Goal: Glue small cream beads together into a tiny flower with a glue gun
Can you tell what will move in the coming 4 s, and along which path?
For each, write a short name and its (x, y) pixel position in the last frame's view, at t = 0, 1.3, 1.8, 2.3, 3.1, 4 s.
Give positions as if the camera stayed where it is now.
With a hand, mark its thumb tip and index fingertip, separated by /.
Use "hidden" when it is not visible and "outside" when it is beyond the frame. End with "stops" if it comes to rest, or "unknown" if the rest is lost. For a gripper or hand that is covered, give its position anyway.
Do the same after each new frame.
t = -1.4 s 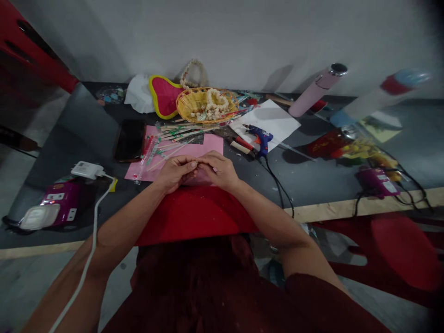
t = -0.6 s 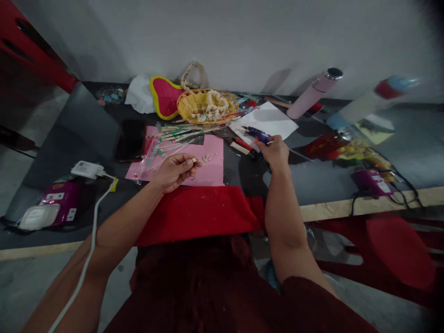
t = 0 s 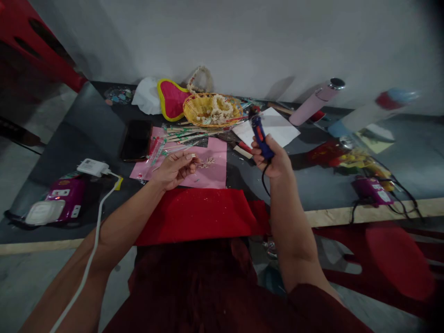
blue hot glue gun: (259, 134) (227, 151) (226, 152) (227, 152) hidden (268, 146)
right hand: (269, 134)/(258, 141) (225, 170)/(223, 162) stops

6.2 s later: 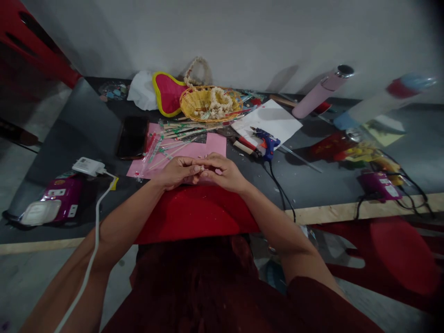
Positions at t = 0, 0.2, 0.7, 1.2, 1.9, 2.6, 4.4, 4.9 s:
blue hot glue gun: (268, 140) (268, 140) (268, 140) (268, 140) (268, 140) (268, 140) (224, 146) hidden
tiny cream bead flower: (202, 166) (202, 166) (200, 161) (204, 164) (203, 166) (198, 159) (189, 150) (189, 150)
left hand: (202, 169)/(201, 171) (202, 167)/(202, 170) (199, 162)/(200, 164) (203, 166)/(203, 167) (203, 168)/(203, 171) (198, 158)/(201, 160) (190, 152)/(192, 153) (189, 152)/(192, 153)
right hand: (203, 174)/(197, 163) (204, 172)/(199, 165) (210, 163)/(208, 156) (205, 168)/(202, 162) (203, 170)/(201, 168) (247, 141)/(246, 136) (226, 159)/(222, 150) unknown

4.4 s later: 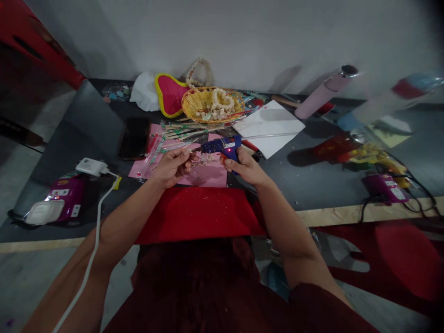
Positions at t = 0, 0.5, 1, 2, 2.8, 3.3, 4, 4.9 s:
blue hot glue gun: (225, 147) hidden hidden (265, 141) stops
tiny cream bead flower: (190, 151) (190, 151) (192, 153) (193, 154) (199, 158) (200, 159) (201, 161) (203, 165)
left hand: (191, 153)/(194, 154) (191, 153)/(194, 154) (191, 154)/(194, 155) (192, 154)/(195, 155) (201, 160)/(201, 161) (202, 161)/(202, 164) (202, 161)/(204, 165) (204, 166)/(205, 169)

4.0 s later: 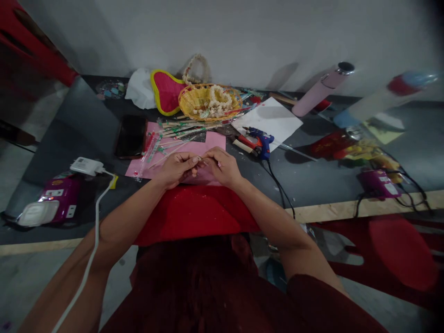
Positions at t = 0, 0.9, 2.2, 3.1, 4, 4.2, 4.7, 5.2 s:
blue hot glue gun: (263, 138) (263, 138) (232, 145) (227, 150) (227, 151) (234, 145) (271, 133) (266, 138)
right hand: (207, 159)/(203, 160) (230, 148)/(225, 141) (233, 162)/(229, 152) (232, 166)/(226, 158) (231, 166)/(227, 159) (238, 160)/(234, 154) (267, 136)/(267, 145) (227, 149)/(223, 146)

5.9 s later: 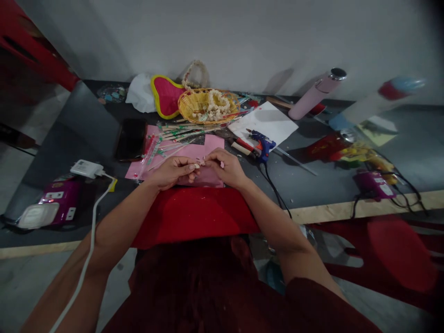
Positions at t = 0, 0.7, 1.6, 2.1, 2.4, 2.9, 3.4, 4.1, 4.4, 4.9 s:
blue hot glue gun: (264, 142) (264, 142) (264, 142) (266, 141) (252, 136) (227, 156) (225, 157) (225, 156) (234, 150) (260, 139)
tiny cream bead flower: (198, 166) (198, 167) (199, 168) (198, 168) (197, 169) (195, 173) (195, 174) (195, 173) (195, 173) (196, 177)
left hand: (197, 168)/(200, 170) (198, 169)/(200, 171) (198, 170)/(200, 172) (199, 169)/(200, 172) (197, 171)/(199, 174) (195, 174)/(196, 178) (195, 175)/(195, 180) (195, 175)/(196, 179) (196, 174)/(196, 178) (196, 178)/(195, 182)
right hand: (208, 162)/(205, 163) (205, 167)/(201, 168) (254, 142)/(255, 140) (266, 145)/(270, 153) (255, 141)/(251, 145) (235, 168)/(228, 163) (234, 168)/(227, 166) (233, 167)/(227, 165) (244, 161)/(236, 157) (261, 141)/(264, 150)

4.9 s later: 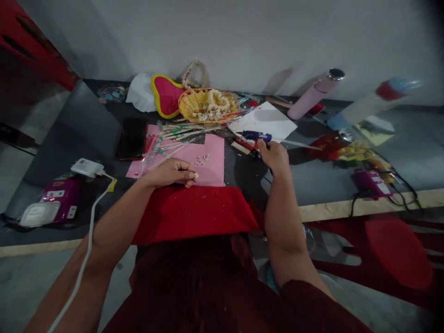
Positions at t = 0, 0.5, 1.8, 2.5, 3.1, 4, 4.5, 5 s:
tiny cream bead flower: (196, 176) (197, 176) (196, 169) (199, 166) (199, 165) (198, 166) (197, 162) (198, 162)
left hand: (197, 177)/(196, 180) (196, 178)/(198, 181) (196, 171)/(197, 174) (200, 168)/(200, 172) (200, 167)/(201, 170) (200, 168)/(200, 167) (197, 165)/(197, 162) (198, 166)/(198, 163)
right hand: (260, 140)/(263, 149) (206, 164)/(202, 163) (203, 173)/(197, 170) (202, 170)/(197, 167) (202, 169)/(197, 164) (207, 166)/(207, 159) (214, 154)/(210, 157) (209, 162)/(211, 162)

